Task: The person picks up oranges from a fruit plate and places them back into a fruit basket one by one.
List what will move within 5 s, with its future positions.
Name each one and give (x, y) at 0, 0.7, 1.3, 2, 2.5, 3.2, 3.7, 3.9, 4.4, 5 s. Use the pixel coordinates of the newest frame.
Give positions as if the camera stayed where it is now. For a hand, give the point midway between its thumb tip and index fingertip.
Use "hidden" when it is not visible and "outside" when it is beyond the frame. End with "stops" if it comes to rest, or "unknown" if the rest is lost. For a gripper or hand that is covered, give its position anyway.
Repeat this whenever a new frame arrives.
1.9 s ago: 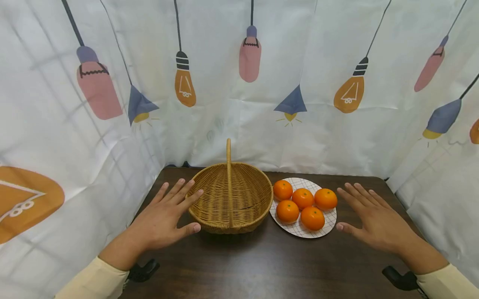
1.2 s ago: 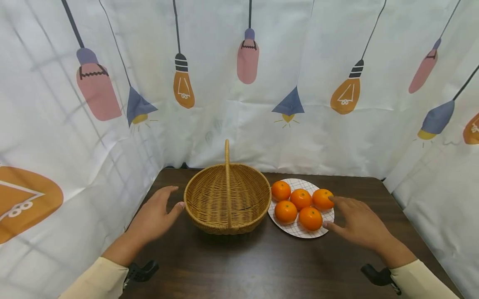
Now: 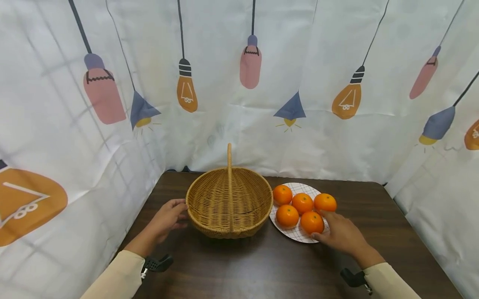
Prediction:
orange: (312, 223) (314, 222) (304, 206) (281, 194) (266, 194) (263, 199) (231, 217) stops
right hand: (309, 225) (308, 226) (298, 209) (275, 195) (260, 194) (254, 198) (257, 199) (259, 201) (275, 205) (285, 215)

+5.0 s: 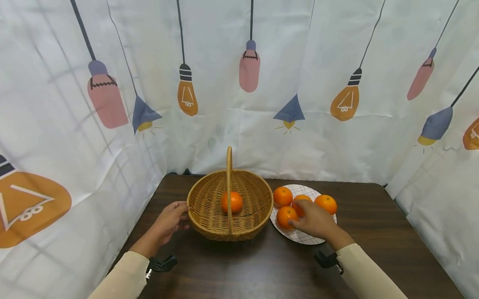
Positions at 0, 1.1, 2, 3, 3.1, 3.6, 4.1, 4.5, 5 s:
orange: (287, 218) (287, 219) (288, 207) (280, 194) (278, 194) (268, 196) (260, 202) (239, 221) (239, 221)
right hand: (285, 216) (282, 221) (283, 207) (273, 193) (271, 193) (260, 194) (253, 199) (255, 201) (266, 204)

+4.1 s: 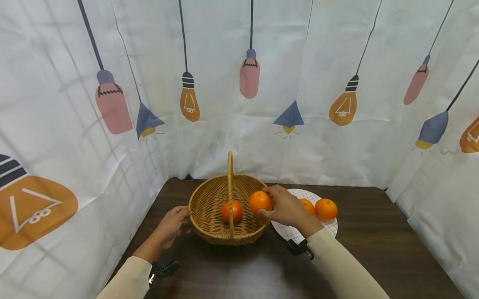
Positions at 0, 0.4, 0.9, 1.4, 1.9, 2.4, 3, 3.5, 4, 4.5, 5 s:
orange: (260, 203) (241, 221) stops
right hand: (254, 202) (256, 204) (267, 207) (284, 209) (299, 212) (310, 210) (320, 209) (323, 209) stops

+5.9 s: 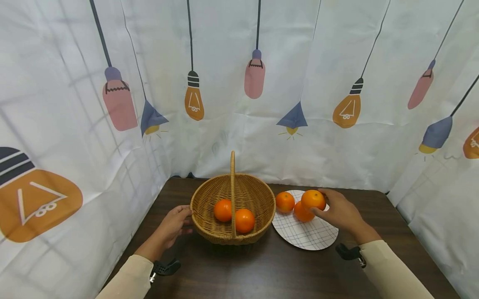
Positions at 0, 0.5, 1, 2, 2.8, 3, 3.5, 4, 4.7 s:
orange: (313, 202) (304, 199) (294, 198) (275, 194) (262, 198) (262, 200) (246, 205) stops
right hand: (310, 202) (299, 199) (290, 198) (270, 194) (257, 197) (257, 198) (264, 201) (280, 205) (295, 208)

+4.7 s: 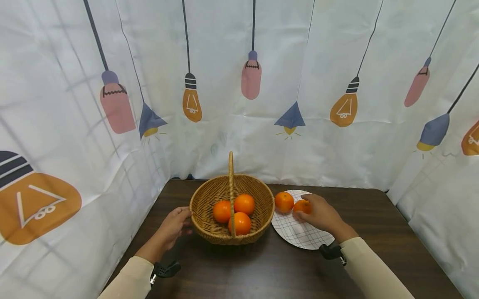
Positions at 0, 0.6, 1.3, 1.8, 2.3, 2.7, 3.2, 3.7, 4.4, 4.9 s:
orange: (303, 210) (303, 211) (304, 211) (303, 209) (299, 202) (290, 198) (280, 198) (271, 198) (253, 218) (253, 218)
right hand: (294, 208) (300, 210) (300, 213) (300, 209) (294, 202) (285, 199) (274, 198) (265, 199) (258, 201) (262, 201)

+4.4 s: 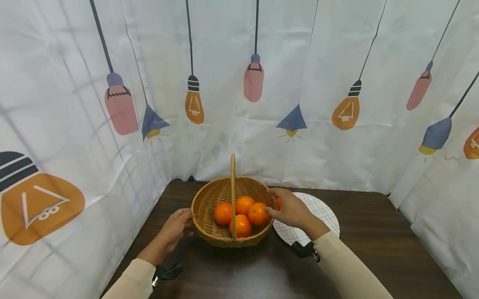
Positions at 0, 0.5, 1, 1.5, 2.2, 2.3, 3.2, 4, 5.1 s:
orange: (281, 204) (281, 204) (281, 204) (281, 204) (286, 204) (285, 204) (287, 200) (285, 190) (264, 193)
right hand: (260, 203) (264, 203) (278, 201) (282, 202) (282, 204) (281, 204) (282, 202) (279, 190) (258, 193)

